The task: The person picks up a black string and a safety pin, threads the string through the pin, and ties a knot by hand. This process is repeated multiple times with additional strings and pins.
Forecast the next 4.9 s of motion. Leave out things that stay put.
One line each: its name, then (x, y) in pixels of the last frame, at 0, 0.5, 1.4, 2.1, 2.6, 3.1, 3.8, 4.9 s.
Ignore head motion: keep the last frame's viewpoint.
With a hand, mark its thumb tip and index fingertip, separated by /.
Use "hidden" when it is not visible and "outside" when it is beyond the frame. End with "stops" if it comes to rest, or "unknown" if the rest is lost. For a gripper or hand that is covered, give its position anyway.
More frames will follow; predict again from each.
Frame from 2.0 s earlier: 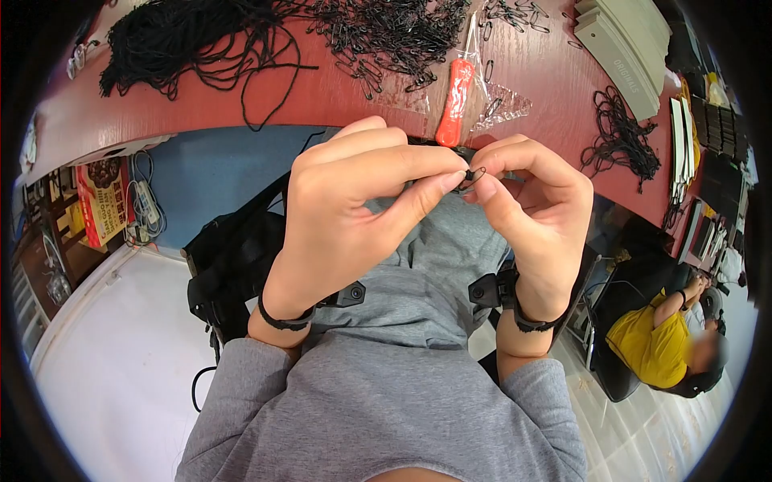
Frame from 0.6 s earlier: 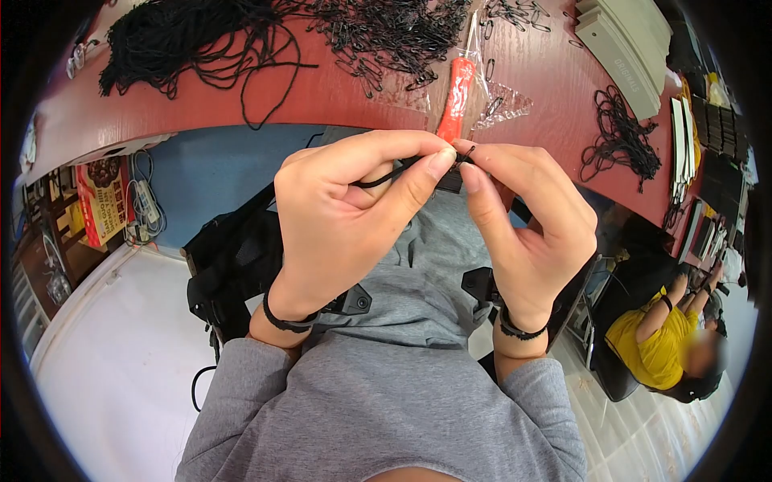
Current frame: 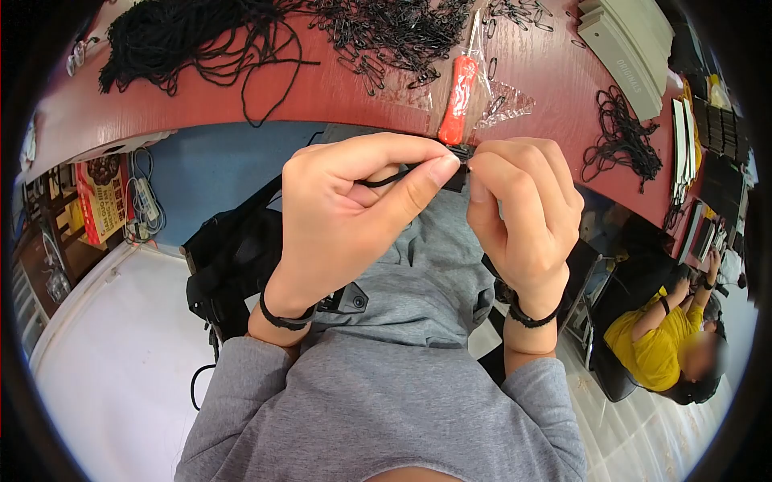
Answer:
black string: hidden hidden hidden (287, 89) (333, 97) (340, 147) (363, 190) (407, 181)
left hand: (437, 169)/(436, 153) (447, 167)/(443, 151) (195, 86)/(198, 70) (314, 143)/(286, 134) (293, 117)/(334, 149) (282, 81)/(330, 74) (178, 85)/(222, 56) (365, 102)/(420, 110)
right hand: (472, 172)/(476, 155) (476, 176)/(487, 171) (668, 179)/(665, 177) (451, 163)/(456, 103) (347, 177)/(323, 119) (380, 232)/(345, 198) (459, 267)/(460, 237) (409, 287)/(393, 258)

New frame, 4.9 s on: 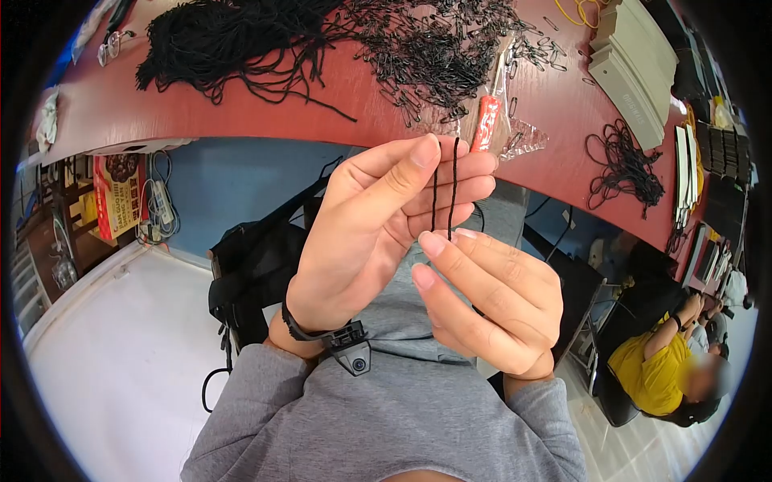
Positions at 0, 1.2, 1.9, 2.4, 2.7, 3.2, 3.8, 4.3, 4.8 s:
black string: (444, 202) (481, 218) (472, 206) (461, 223) (418, 131) (394, 136) (398, 130) (400, 133) (444, 119)
black safety pin: hidden hidden hidden hidden hidden (467, 91) (454, 118) (455, 121) (456, 127)
left hand: (414, 133)/(457, 143) (491, 229)/(468, 125) (495, 262)/(502, 190) (446, 194)/(450, 189) (407, 137)/(407, 133) (410, 133)/(411, 127) (434, 125)/(431, 119) (435, 125)/(434, 121) (429, 125)/(437, 119)
right hand: (438, 296)/(429, 267) (487, 245)/(502, 214) (480, 276)/(500, 259) (481, 184)/(496, 168) (481, 99)/(487, 82) (481, 97)/(491, 92) (471, 128)/(481, 118) (469, 133)/(480, 120) (466, 142)/(478, 128)

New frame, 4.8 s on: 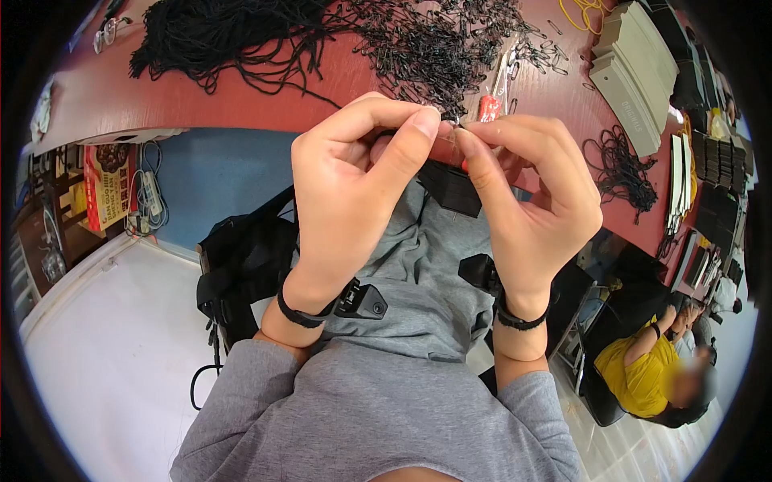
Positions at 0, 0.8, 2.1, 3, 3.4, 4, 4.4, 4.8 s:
black string: (446, 118) (467, 156) (442, 190) (479, 199) (477, 178) (480, 187) (432, 174) (471, 185)
black safety pin: (457, 127) (459, 144) hidden (468, 212) (474, 213) (482, 213) (487, 213) (482, 210)
left hand: (431, 123)/(440, 117) (448, 155)/(455, 149) (471, 199)/(479, 191) (470, 186)/(482, 182) (462, 178)/(475, 173) (469, 180)/(467, 166) (467, 188)/(465, 177) (459, 177)/(469, 167)
right hand: (466, 142)/(480, 129) (473, 164)/(477, 131) (484, 206)/(495, 183) (487, 184)/(500, 172) (474, 189)/(491, 166) (484, 184)/(492, 175) (481, 187)/(492, 176) (472, 190)/(492, 175)

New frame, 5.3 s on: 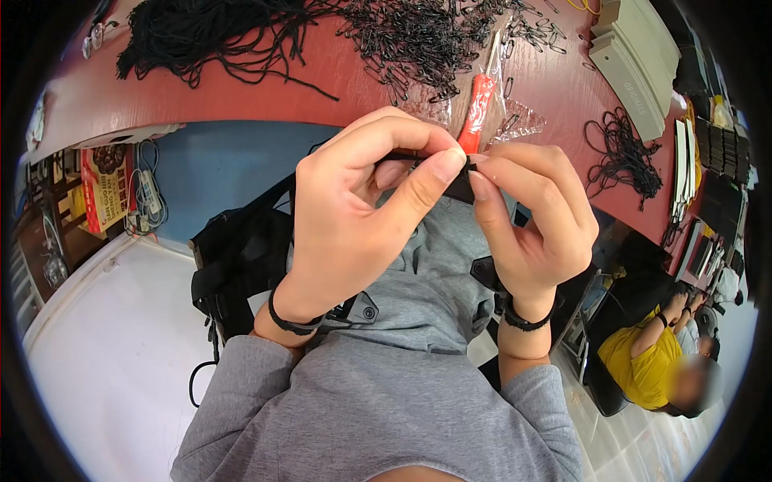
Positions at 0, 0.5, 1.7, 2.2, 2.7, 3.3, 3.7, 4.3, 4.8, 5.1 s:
black string: (416, 157) (410, 179) (475, 202) (475, 197) (485, 198) (481, 197) (468, 211) (621, 157) hidden hidden
black safety pin: (473, 171) (493, 179) hidden hidden (500, 212) (509, 208) (500, 224) hidden hidden hidden
left hand: (454, 160)/(448, 147) (457, 185)/(456, 166) (474, 191)/(462, 185) (472, 184)/(467, 179) (475, 188)/(472, 191) (477, 186)/(457, 193) (465, 181)/(454, 207) (276, 77)/(272, 72) (225, 31)/(207, 22) (221, 32)/(213, 23)
right hand: (468, 174)/(485, 162) (489, 189)/(503, 177) (478, 210)/(494, 198) (485, 203)/(504, 189) (480, 213)/(510, 171) (484, 208)/(505, 198) (480, 235)/(498, 227) (675, 200)/(672, 193) (651, 172)/(653, 158) (640, 170)/(641, 154)

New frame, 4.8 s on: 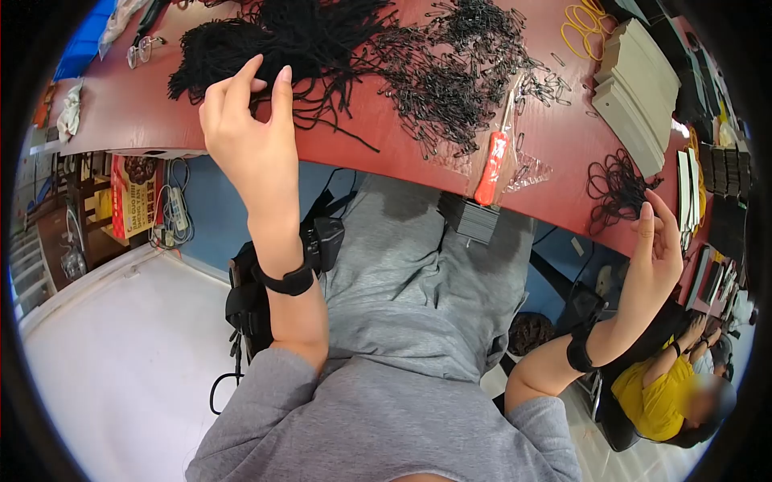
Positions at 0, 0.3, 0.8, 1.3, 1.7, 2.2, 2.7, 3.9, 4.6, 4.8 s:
black string: hidden hidden (297, 56) (398, 146) (470, 242) (425, 266) (479, 246) (486, 226) stops
left hand: (285, 76)/(267, 64) (280, 77)/(274, 67) (289, 57)/(287, 46) (424, 187)/(438, 176) (372, 181)/(429, 191) (342, 111)/(384, 102) (427, 153)/(456, 155) (474, 231)/(468, 256) (479, 236)/(473, 261) (473, 234)/(466, 262)
right hand: (646, 206)/(649, 192) (636, 206)/(638, 191) (619, 201)/(621, 187) (449, 218)/(477, 124) (445, 264)/(446, 238) (450, 335)/(438, 315) (491, 280)/(490, 263) (491, 239)/(502, 219) (497, 231)/(505, 216) (496, 235)/(506, 211)

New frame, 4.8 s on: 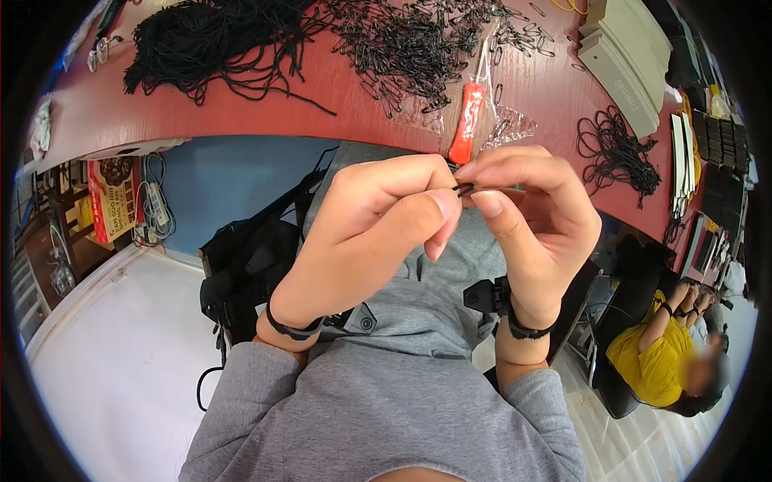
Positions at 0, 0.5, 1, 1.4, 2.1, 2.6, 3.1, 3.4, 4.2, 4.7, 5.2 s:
black string: (463, 189) (458, 207) (441, 212) (410, 124) (415, 106) (361, 162) (367, 160) (381, 157) (436, 121) (451, 132) (462, 163)
black safety pin: hidden hidden hidden hidden hidden (440, 83) (449, 103) (441, 108) (447, 133) (454, 141) (467, 164)
left hand: (443, 198)/(438, 232) (439, 210)/(430, 245) (429, 214)/(429, 212) (398, 134)/(402, 134) (407, 118)/(411, 116) (410, 115)/(413, 113) (420, 126)/(421, 112) (420, 129)/(419, 116) (429, 136)/(427, 126) (431, 141)/(439, 124) (444, 172)/(457, 159)
right hand: (472, 198)/(483, 169) (459, 210)/(467, 188) (445, 212)/(464, 193) (438, 94)/(465, 82) (458, 96)/(474, 90) (455, 96)/(465, 90) (465, 122)/(478, 108) (458, 126)/(475, 124) (465, 157)/(473, 149) (463, 161)/(477, 147) (475, 169)/(476, 144)

